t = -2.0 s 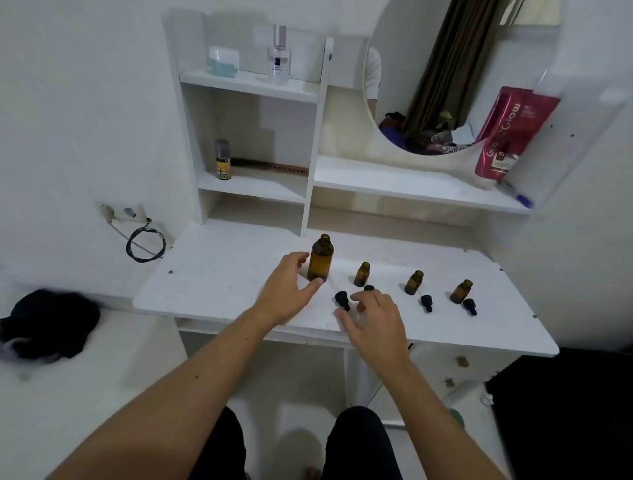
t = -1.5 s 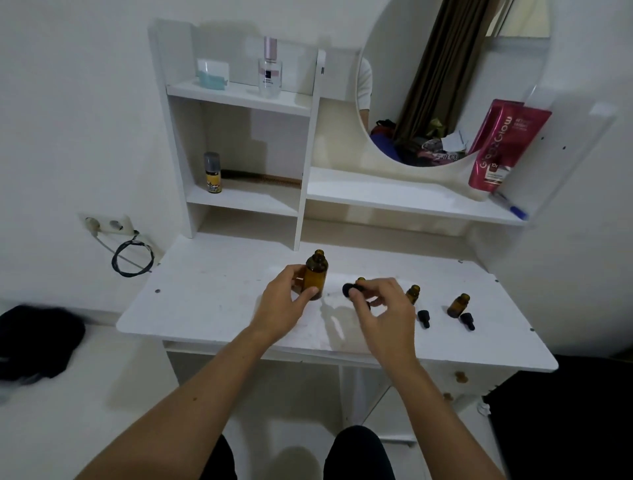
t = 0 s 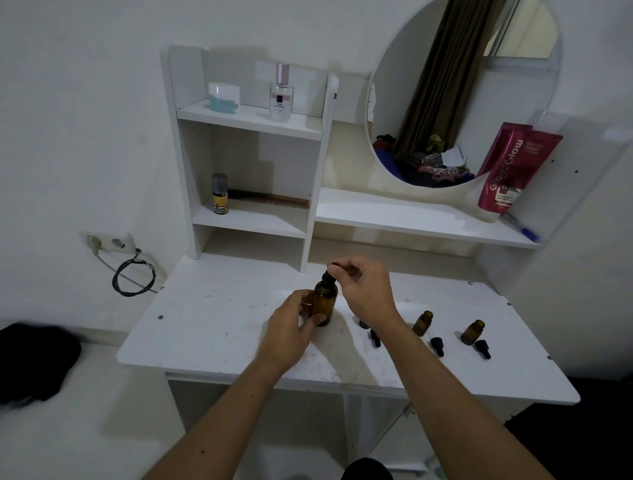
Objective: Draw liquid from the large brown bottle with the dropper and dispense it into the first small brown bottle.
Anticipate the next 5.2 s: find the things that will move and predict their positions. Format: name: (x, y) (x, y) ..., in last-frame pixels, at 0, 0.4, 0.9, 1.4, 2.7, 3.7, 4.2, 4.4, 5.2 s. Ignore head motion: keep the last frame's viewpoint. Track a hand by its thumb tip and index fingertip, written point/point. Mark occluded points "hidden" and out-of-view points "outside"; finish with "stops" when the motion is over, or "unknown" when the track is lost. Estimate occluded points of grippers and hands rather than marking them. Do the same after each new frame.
large black-capped glass dropper: (328, 277) (343, 252) (406, 273) (388, 286) (386, 259) (329, 274) (331, 268) (350, 247) (386, 285)
left hand: (320, 314)/(312, 293) (323, 314)/(307, 290) (368, 331)/(355, 304) (369, 318)/(366, 306) (343, 332)/(335, 316) (328, 315)/(315, 294) (328, 315)/(311, 292) (326, 316)/(301, 293) (370, 318)/(364, 300)
right hand: (333, 269)/(331, 267) (349, 244)/(348, 237) (416, 267)/(416, 258) (396, 279)/(393, 275) (397, 253)/(395, 245) (334, 266)/(333, 265) (337, 260)/(334, 255) (359, 241)/(357, 235) (392, 279)/(391, 274)

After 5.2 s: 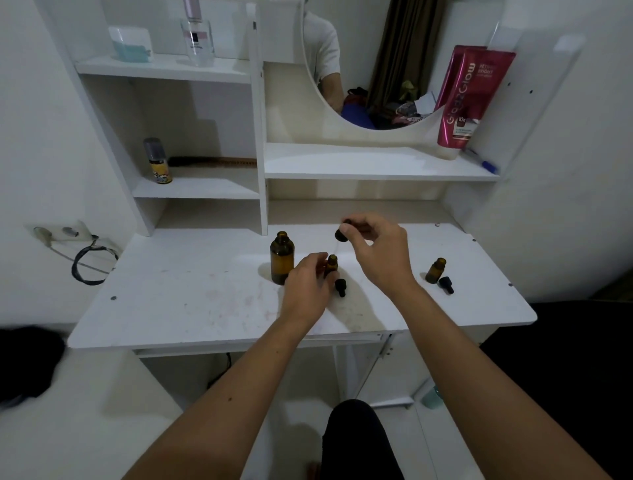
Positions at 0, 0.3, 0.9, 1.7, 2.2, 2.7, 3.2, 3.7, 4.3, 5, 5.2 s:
large black-capped glass dropper: (341, 235) (337, 245) (336, 244) (307, 194) (282, 226) (283, 234) (308, 203) (354, 221) (337, 244) stops
left hand: (333, 270)/(326, 254) (329, 271)/(331, 260) (329, 271)/(330, 260) (288, 270)/(265, 255) (293, 269)/(276, 252) (293, 268)/(276, 251) (291, 273)/(260, 254) (329, 284)/(316, 264) (334, 269)/(330, 257) stops
right hand: (346, 228)/(345, 223) (343, 238)/(340, 241) (342, 238)/(338, 239) (316, 186)/(314, 178) (284, 217)/(282, 213) (286, 224)/(284, 224) (316, 197)/(314, 189) (362, 216)/(362, 206) (343, 237)/(342, 234) stops

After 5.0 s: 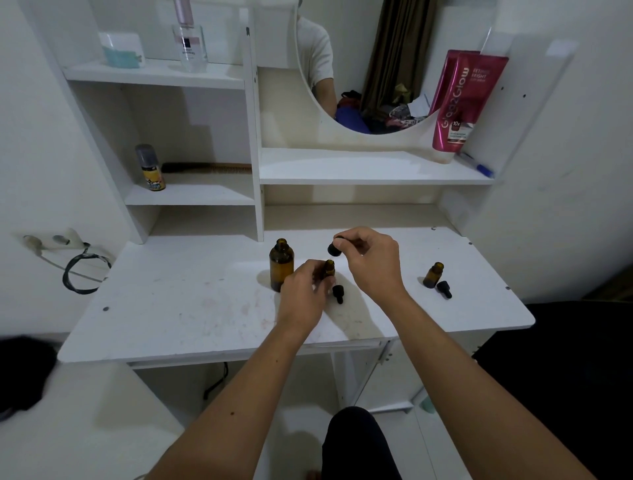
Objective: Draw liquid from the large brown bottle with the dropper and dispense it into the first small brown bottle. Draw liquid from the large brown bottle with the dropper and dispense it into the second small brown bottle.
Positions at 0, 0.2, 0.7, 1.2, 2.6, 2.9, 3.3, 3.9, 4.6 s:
large black-capped glass dropper: (334, 249) (336, 249) (342, 223) (303, 204) (278, 239) stops
small black dropper cap: (338, 292) (338, 292) (338, 292) (338, 292) (338, 292) (338, 292) (346, 289) (351, 255) (328, 263)
left hand: (329, 277)/(328, 265) (329, 277)/(328, 266) (312, 288)/(307, 267) (288, 285)/(264, 270) (286, 287)/(263, 270) (306, 295)/(299, 280) (327, 283)/(316, 261) (330, 276)/(324, 263) (328, 276)/(327, 265)
right hand: (341, 242)/(337, 243) (344, 243)/(338, 243) (350, 218)/(346, 209) (312, 199)/(309, 188) (324, 248)/(326, 237) (342, 283)/(351, 275) (347, 291)/(352, 295) (362, 256)/(359, 246) (335, 259)/(324, 251)

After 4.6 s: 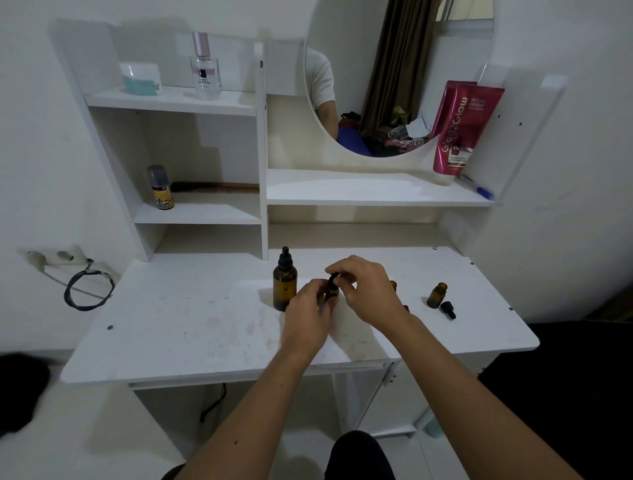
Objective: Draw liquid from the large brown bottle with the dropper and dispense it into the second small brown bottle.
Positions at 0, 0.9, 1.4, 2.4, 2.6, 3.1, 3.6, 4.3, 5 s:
large black-capped glass dropper: (285, 259) (285, 259) (285, 259) (285, 259) (285, 259) (285, 259) (284, 261) (289, 237) (417, 250)
left hand: (333, 295)/(332, 285) (333, 296)/(330, 282) (333, 297)/(330, 283) (332, 297)/(329, 286) (333, 297)/(330, 286) (322, 305)/(310, 286) (293, 297)/(267, 276) (292, 298)/(273, 279) (373, 320)/(364, 301)
right hand: (340, 279)/(329, 270) (340, 281)/(338, 273) (339, 283)/(342, 275) (336, 282)/(335, 276) (336, 282)/(335, 275) (333, 277)/(337, 261) (285, 250)/(285, 245) (295, 227)/(291, 224) (430, 239)/(426, 233)

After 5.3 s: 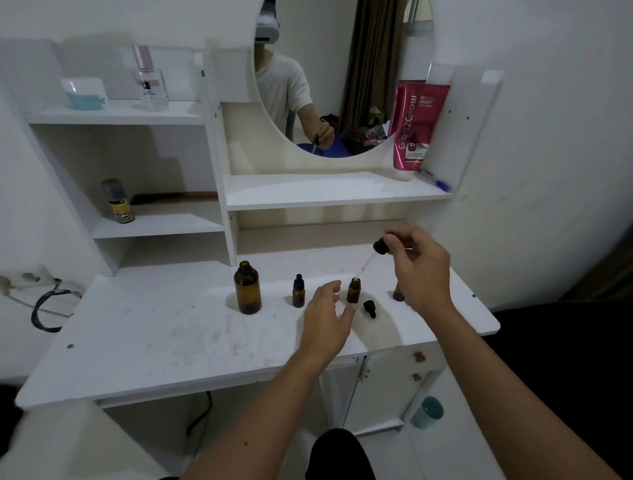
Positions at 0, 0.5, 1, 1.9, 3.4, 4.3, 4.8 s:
large black-capped glass dropper: (380, 247) (367, 262) (358, 267) (362, 243) (249, 257) (271, 212) (385, 238)
left hand: (353, 302)/(338, 281) (354, 292)/(352, 282) (350, 292)/(351, 284) (339, 316)/(333, 301) (253, 303)/(239, 286) (254, 308)/(227, 292) (337, 315)/(327, 298)
right hand: (392, 237)/(388, 233) (376, 252)/(373, 252) (365, 259)/(362, 255) (371, 235)/(368, 228) (251, 248)/(247, 251) (277, 199)/(274, 192) (393, 228)/(392, 222)

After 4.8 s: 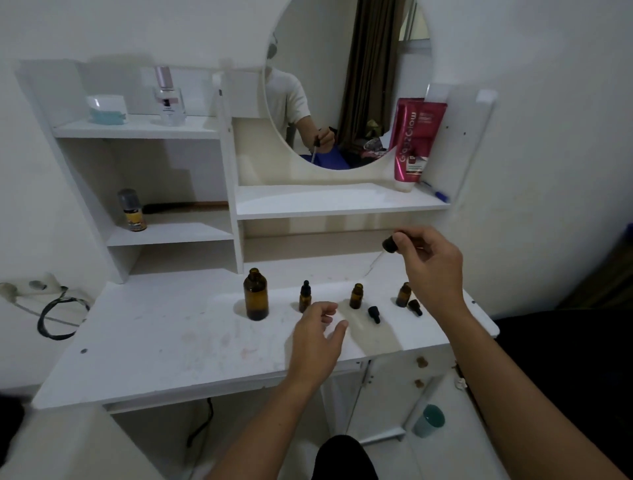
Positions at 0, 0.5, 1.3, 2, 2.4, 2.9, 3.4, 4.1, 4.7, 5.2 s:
large black-capped glass dropper: (390, 245) (382, 259) (362, 274) (375, 255) (330, 252) (274, 233) (252, 267) (256, 254) (350, 256) (387, 257)
left hand: (344, 320)/(334, 304) (362, 298)/(350, 283) (356, 298)/(356, 292) (353, 302)/(339, 287) (303, 324)/(301, 309) (268, 308)/(240, 284) (266, 306)/(249, 290) (265, 306)/(245, 289) (295, 324)/(284, 317) (355, 312)/(342, 292)
right hand: (398, 236)/(396, 230) (391, 252)/(388, 248) (369, 266)/(364, 265) (384, 247)/(380, 244) (340, 244)/(338, 238) (285, 224)/(282, 217) (256, 259)/(255, 258) (264, 245)/(260, 240) (361, 249)/(358, 243) (396, 251)/(394, 245)

